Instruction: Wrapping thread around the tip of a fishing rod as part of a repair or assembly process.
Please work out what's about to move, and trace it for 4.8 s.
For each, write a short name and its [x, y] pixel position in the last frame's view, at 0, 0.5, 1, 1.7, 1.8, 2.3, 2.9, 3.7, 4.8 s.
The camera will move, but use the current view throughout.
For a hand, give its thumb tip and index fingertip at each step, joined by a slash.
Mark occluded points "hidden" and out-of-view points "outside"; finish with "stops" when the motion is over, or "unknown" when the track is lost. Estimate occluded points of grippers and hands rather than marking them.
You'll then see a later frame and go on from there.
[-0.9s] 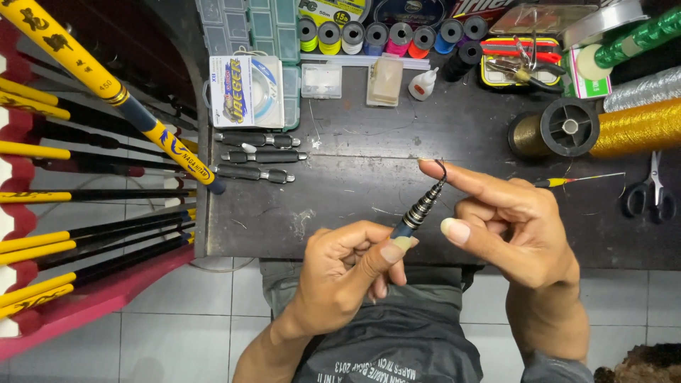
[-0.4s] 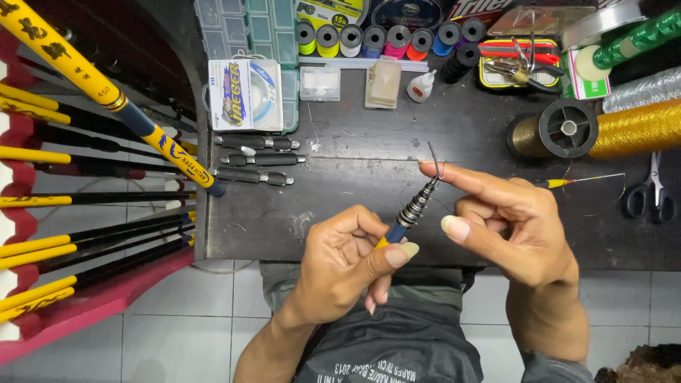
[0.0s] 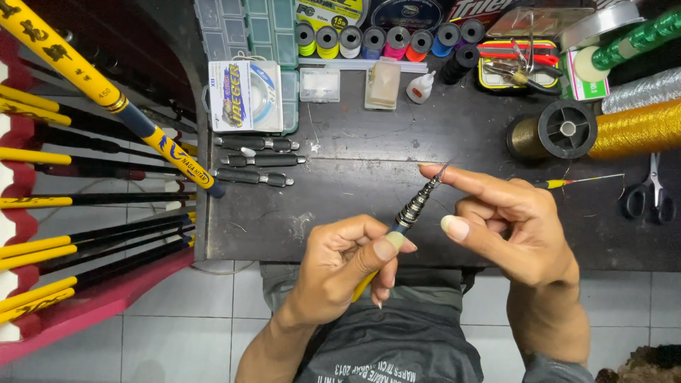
yellow and black telescopic fishing rod with metal-ringed tip: [396, 232] [395, 232] [395, 227] [399, 216] [401, 213] [402, 214] [383, 219] [388, 237] [363, 256]
left hand: [394, 240]/[408, 252] [406, 252]/[385, 251] [410, 248]/[384, 237] [408, 235]/[392, 224] [408, 228]/[397, 230] [410, 201]/[433, 230] [397, 197]/[401, 240] [404, 226]/[412, 255] [377, 235]/[387, 273]
right hand: [450, 226]/[440, 170] [452, 222]/[436, 170] [451, 219]/[436, 170] [447, 208]/[434, 166] [446, 206]/[435, 165] [445, 205]/[441, 162] [462, 197]/[452, 149] [511, 175]/[493, 173] unknown

